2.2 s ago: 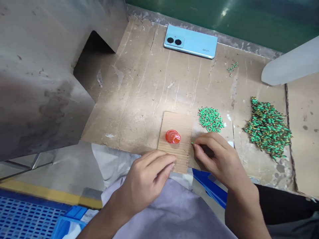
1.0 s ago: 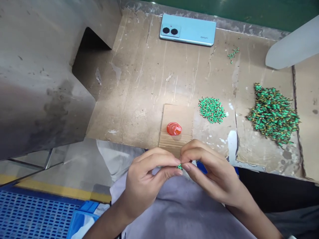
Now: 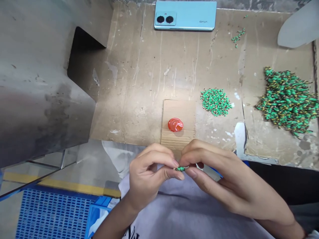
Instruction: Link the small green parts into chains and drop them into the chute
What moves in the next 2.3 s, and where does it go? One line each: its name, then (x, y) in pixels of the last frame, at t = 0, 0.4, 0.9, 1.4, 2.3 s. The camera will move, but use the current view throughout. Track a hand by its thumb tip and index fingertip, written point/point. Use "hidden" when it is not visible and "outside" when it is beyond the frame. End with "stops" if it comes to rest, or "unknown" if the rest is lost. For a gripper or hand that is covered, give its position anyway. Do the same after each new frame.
small green head piece: (179, 169) (177, 171) (177, 173) (177, 178) (176, 183)
green and gold body piece: (182, 169) (181, 171) (182, 175) (181, 179) (179, 183)
left hand: (193, 176)/(179, 171) (186, 178)/(177, 174) (189, 183)/(173, 177) (185, 181)/(176, 182) (190, 190)/(159, 188)
right hand: (187, 170)/(181, 173) (181, 177)/(177, 171) (182, 180)/(181, 178) (183, 184)/(180, 189) (183, 192)/(184, 189)

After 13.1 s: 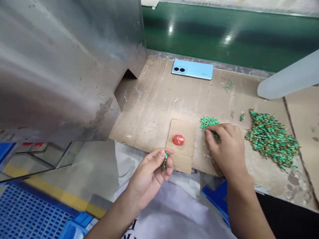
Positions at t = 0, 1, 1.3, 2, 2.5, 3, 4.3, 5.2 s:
bunch of green and gold parts: (165, 161) (172, 157) (174, 153) (168, 163) (165, 163) (170, 160) (159, 155) (167, 158)
small green head piece: hidden (199, 143) (196, 147) (187, 157) (187, 157) (187, 157) (186, 142) (196, 148)
green and gold body piece: hidden hidden hidden hidden hidden hidden (172, 154) (179, 159)
left hand: (169, 153)/(171, 155) (176, 148)/(177, 156) (177, 150)/(183, 153) (183, 157)/(186, 161) (179, 160)/(180, 166) (183, 159)/(185, 160) (176, 154)/(174, 153) (184, 161)/(182, 161)
right hand: (207, 130)/(205, 131) (198, 145)/(198, 142) (199, 146)/(199, 142) (192, 160)/(190, 153) (185, 165)/(180, 166) (189, 155)/(190, 158) (187, 143)/(187, 146) (198, 149)/(199, 152)

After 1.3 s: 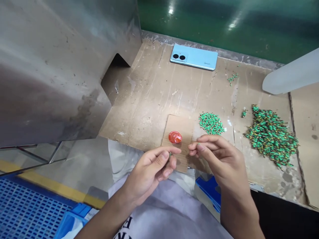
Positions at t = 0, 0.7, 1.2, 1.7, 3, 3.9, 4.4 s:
bunch of green and gold parts: (169, 155) (163, 164) (160, 163) (165, 161) (154, 155) (162, 158) (161, 160)
small green head piece: (194, 147) (184, 157) (184, 157) (184, 157) (183, 140) (193, 146) (190, 163)
green and gold body piece: hidden hidden hidden hidden (167, 154) (175, 159) (173, 160)
left hand: (174, 151)/(180, 154) (180, 158)/(182, 161) (175, 160)/(177, 166) (180, 160)/(181, 161) (172, 155)/(170, 154) (181, 161)/(178, 161) (179, 163)/(176, 163)
right hand: (197, 145)/(197, 141) (189, 160)/(187, 154) (181, 166)/(176, 167) (186, 155)/(187, 159) (184, 141)/(184, 144) (195, 147)/(196, 151) (193, 164)/(194, 170)

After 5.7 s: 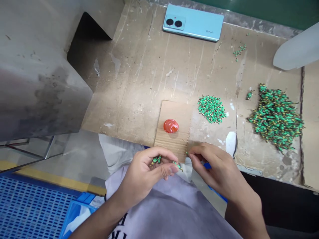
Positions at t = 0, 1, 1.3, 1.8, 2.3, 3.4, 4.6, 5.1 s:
bunch of green and gold parts: (157, 160) (157, 163) (158, 164) (156, 168) (158, 165) (158, 172) (157, 168) (152, 170)
small green head piece: (187, 153) (181, 167) (180, 168) (180, 171) (178, 173) (182, 174) (178, 171) (176, 177)
green and gold body piece: (179, 166) (180, 169) (180, 170) (181, 173) (180, 175) (179, 175) (176, 171) (180, 178)
left hand: (183, 168)/(177, 163) (184, 174)/(180, 168) (184, 175)/(178, 168) (181, 176)/(181, 173) (184, 174)/(176, 173) (181, 180)/(184, 174) (179, 175)/(177, 171) (183, 184)/(176, 179)
right hand: (191, 154)/(190, 157) (184, 166)/(183, 173) (184, 167)/(182, 173) (184, 168)/(180, 173) (186, 174)/(181, 179) (188, 176)/(181, 180) (183, 177)/(176, 178) (181, 181)/(179, 182)

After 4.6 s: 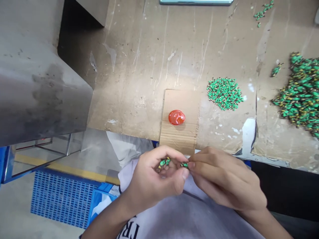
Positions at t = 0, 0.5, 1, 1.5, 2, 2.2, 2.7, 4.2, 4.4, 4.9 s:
bunch of green and gold parts: (164, 163) (158, 165) (163, 163) (168, 161) (163, 141) (158, 144) (162, 147) (157, 157) (182, 158) (163, 158)
small green head piece: (187, 165) (185, 172) (184, 176) (195, 165) hidden hidden hidden hidden hidden hidden
green and gold body piece: (184, 165) (189, 172) (187, 177) (199, 165) hidden hidden hidden hidden hidden hidden
small green head piece: hidden hidden hidden hidden hidden hidden hidden (243, 101) (214, 133) hidden
left hand: (188, 169)/(186, 165) (192, 178)/(184, 174) (187, 176)/(184, 176) (196, 162)/(194, 167) (168, 141)/(174, 138) (163, 143)/(164, 135) (169, 149)/(169, 135) (179, 148)/(182, 159) (185, 145)/(189, 157) (187, 150)/(186, 159)
right hand: (193, 170)/(185, 173) (191, 176)/(188, 177) (191, 180)/(188, 178) (202, 171)/(196, 166) (317, 100)/(317, 94) outside (242, 101)/(239, 103) (245, 102)/(249, 97) (219, 133)/(224, 125) (192, 156)/(187, 149)

